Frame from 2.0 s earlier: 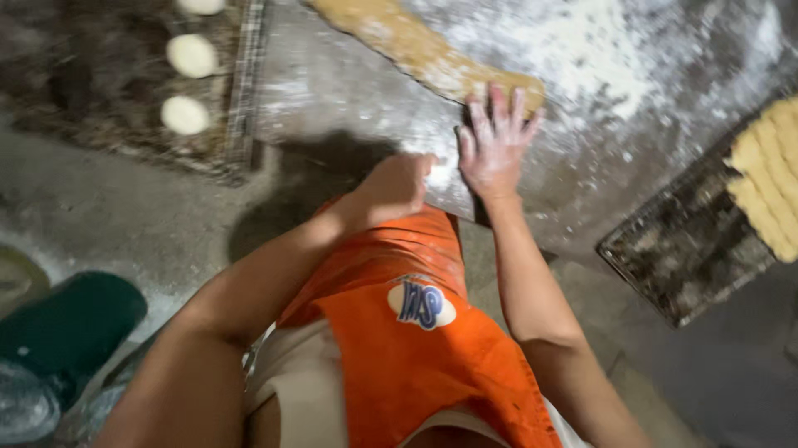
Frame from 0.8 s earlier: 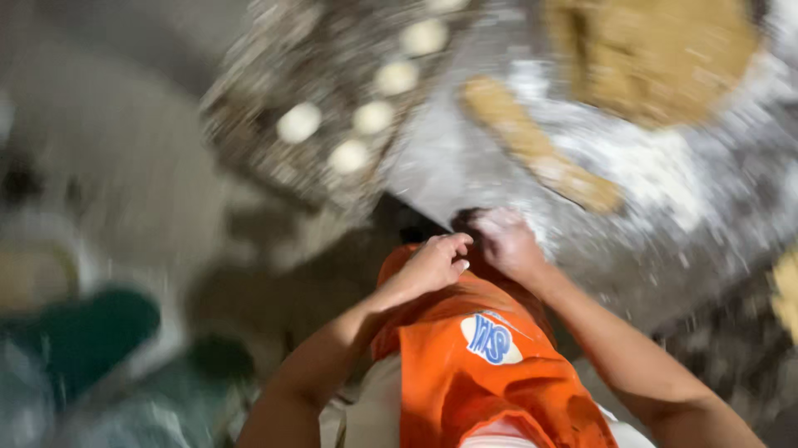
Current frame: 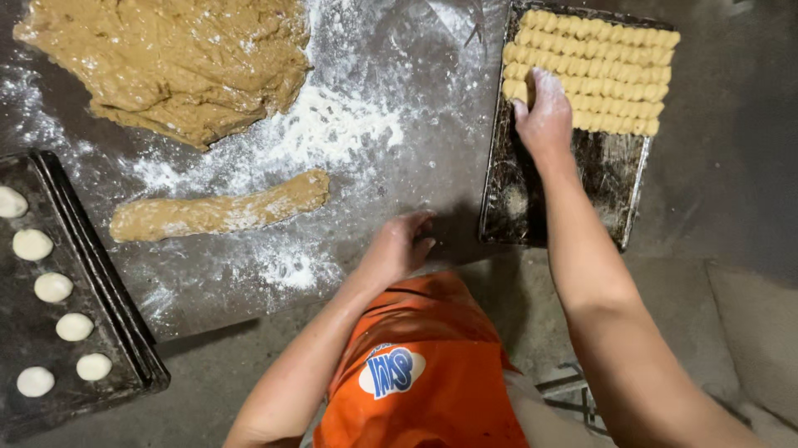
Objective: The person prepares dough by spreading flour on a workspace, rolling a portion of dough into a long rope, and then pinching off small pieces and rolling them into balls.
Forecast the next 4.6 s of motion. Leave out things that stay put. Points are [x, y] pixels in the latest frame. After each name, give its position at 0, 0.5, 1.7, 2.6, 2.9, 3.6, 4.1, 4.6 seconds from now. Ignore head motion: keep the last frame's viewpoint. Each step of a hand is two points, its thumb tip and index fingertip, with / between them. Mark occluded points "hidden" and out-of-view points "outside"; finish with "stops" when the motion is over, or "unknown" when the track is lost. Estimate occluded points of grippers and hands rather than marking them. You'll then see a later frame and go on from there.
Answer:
small pale dough piece: hidden [383, 187] hidden [348, 260] [325, 270] [268, 272] [292, 225] [312, 230]
pinch of brown dough: hidden hidden hidden hidden hidden hidden [289, 234] [315, 229]
left hand: [427, 245]/[432, 217] [388, 198]/[375, 175] [324, 282]/[319, 263] [346, 259]/[331, 242] [343, 272]/[328, 260] [288, 278]/[279, 271] [310, 231]/[301, 216] [334, 239]/[327, 215]
right hand: [518, 103]/[533, 78] [388, 175]/[387, 148] [321, 203]/[317, 161] [351, 261]/[345, 243] [328, 139]/[324, 123] [309, 181]/[296, 169] [297, 240]/[286, 218] [321, 242]/[290, 207]

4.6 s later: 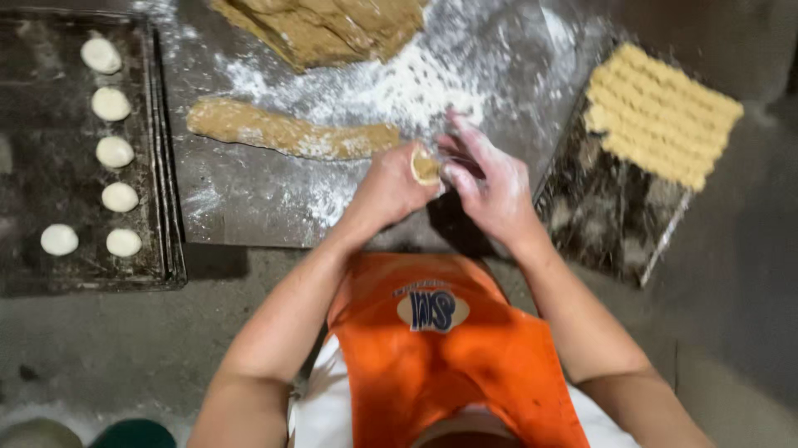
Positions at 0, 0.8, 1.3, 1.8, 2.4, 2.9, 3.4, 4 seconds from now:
small pale dough piece: [424, 165] [381, 184] [403, 184] [375, 174] [331, 159] [31, 184] stops
left hand: [443, 179]/[442, 157] [398, 173]/[403, 179] [389, 186]/[394, 176] [340, 215]/[347, 200] [336, 234]/[338, 219] [112, 284]/[96, 265] [76, 133]/[51, 109] [503, 215]/[514, 190]
right hand: [445, 171]/[446, 123] [454, 142]/[445, 122] [406, 186]/[408, 177] [383, 153]/[383, 121] [311, 170]/[309, 150] [135, 248]/[113, 250] [454, 195]/[456, 178] [610, 149]/[616, 146]

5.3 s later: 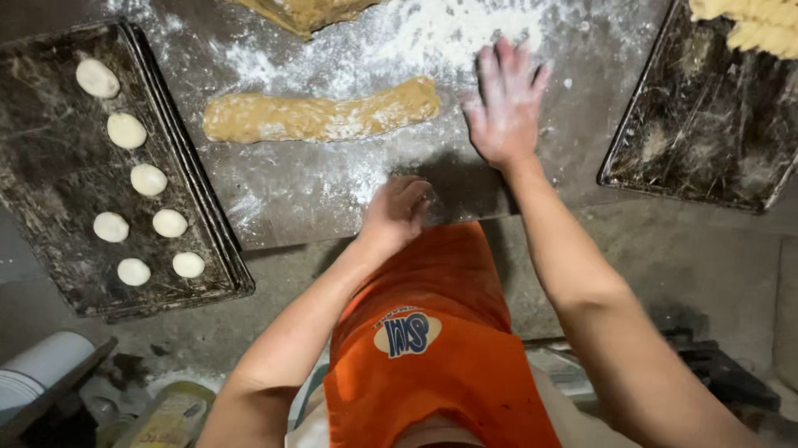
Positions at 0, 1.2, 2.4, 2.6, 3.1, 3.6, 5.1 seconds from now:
small pale dough piece: hidden [472, 201] [341, 215] [355, 208] [472, 265] [421, 199] [495, 186]
pinch of brown dough: hidden hidden [469, 92] [429, 167] [426, 171] [423, 176] hidden
left hand: [424, 204]/[429, 186] [496, 189]/[492, 187] [377, 205]/[374, 185] [387, 198]/[384, 177] [487, 230]/[490, 192] [455, 183]/[443, 167] [512, 163]/[502, 151]
right hand: [467, 103]/[485, 48] [486, 144]/[480, 128] [463, 97]/[461, 76] [435, 186]/[431, 153] [504, 256]/[492, 246] [446, 212]/[432, 162] [554, 170]/[539, 137]

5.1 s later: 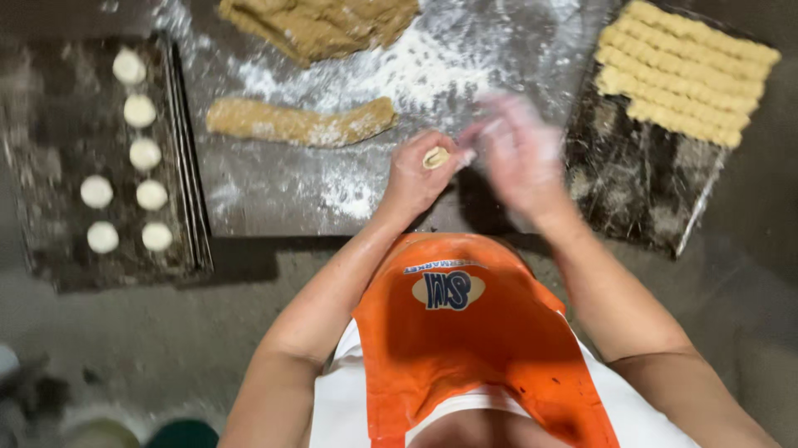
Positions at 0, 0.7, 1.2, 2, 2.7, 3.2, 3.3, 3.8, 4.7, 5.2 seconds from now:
small pale dough piece: [435, 158] [414, 159] [401, 159] [28, 124] [67, 121] [95, 119] stops
small pale dough piece: hidden hidden hidden hidden hidden hidden hidden [472, 164] [465, 172] [462, 177]
left hand: [455, 156]/[449, 147] [388, 167]/[389, 159] [338, 204]/[343, 194] [197, 244]/[195, 228] [164, 124]/[133, 100] [521, 215]/[540, 190] [542, 210]/[560, 184] [470, 176]/[474, 161] [395, 196]/[403, 184] [454, 178]/[455, 171]
right hand: [478, 139]/[467, 111] [401, 178]/[393, 165] [382, 101]/[380, 78] [76, 144]/[35, 134] [496, 202]/[499, 187] [687, 135]/[695, 140] [678, 134]/[679, 142] [506, 122]/[547, 73] [429, 121]/[443, 77] [491, 135]/[484, 123]

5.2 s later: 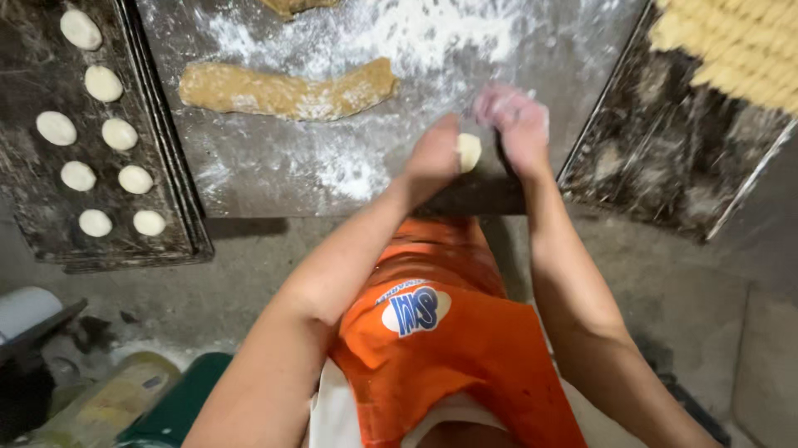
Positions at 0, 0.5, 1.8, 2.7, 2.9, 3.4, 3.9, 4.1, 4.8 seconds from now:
small pale dough piece: [466, 152] [456, 164] [383, 146] [449, 139] [456, 126] [411, 151] [407, 150] [386, 137] [311, 93]
pinch of brown dough: hidden hidden [445, 99] [450, 137] hidden hidden hidden hidden hidden
left hand: [458, 153]/[459, 145] [477, 167]/[464, 164] [405, 153]/[393, 129] [474, 149]/[444, 96] [475, 130]/[463, 102] [403, 162]/[401, 139] [389, 162]/[395, 146] [423, 173]/[432, 147] [330, 184]/[331, 146]
right hand: [499, 104]/[491, 88] [476, 129]/[468, 105] [452, 111]/[442, 87] [500, 118]/[507, 67] [470, 173]/[458, 144] [423, 150]/[420, 133] [422, 129]/[409, 124] [407, 124]/[392, 115] [300, 109]/[291, 89]

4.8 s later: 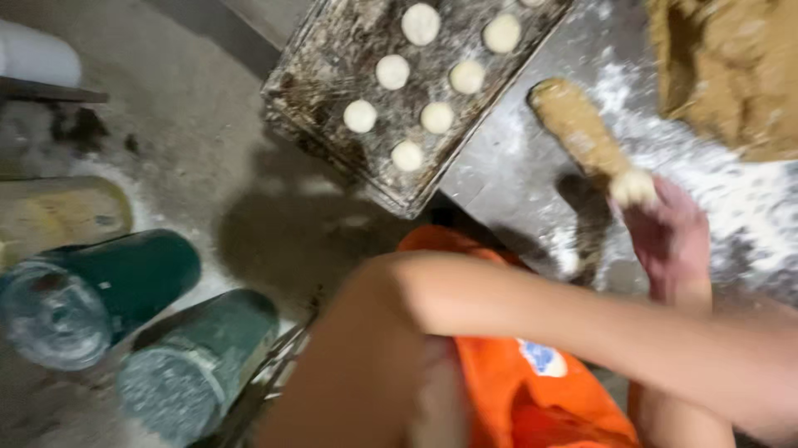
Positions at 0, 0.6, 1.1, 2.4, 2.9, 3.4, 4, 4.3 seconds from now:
small pale dough piece: [631, 188] [511, 0] stops
small pale dough piece: hidden hidden hidden outside [670, 290] [704, 306] [635, 283] hidden
left hand: [671, 297]/[708, 277] [506, 245]/[510, 226] [701, 320]/[769, 332] [733, 355]/[750, 325] [664, 295]/[675, 280] [695, 314]/[709, 302] [634, 290]/[649, 281] [662, 308]/[668, 304]
right hand: [656, 208]/[654, 184] [495, 184]/[506, 161] [702, 363]/[714, 351] outside outside [776, 278]/outside [697, 269]/[745, 252] [694, 264]/[742, 250]

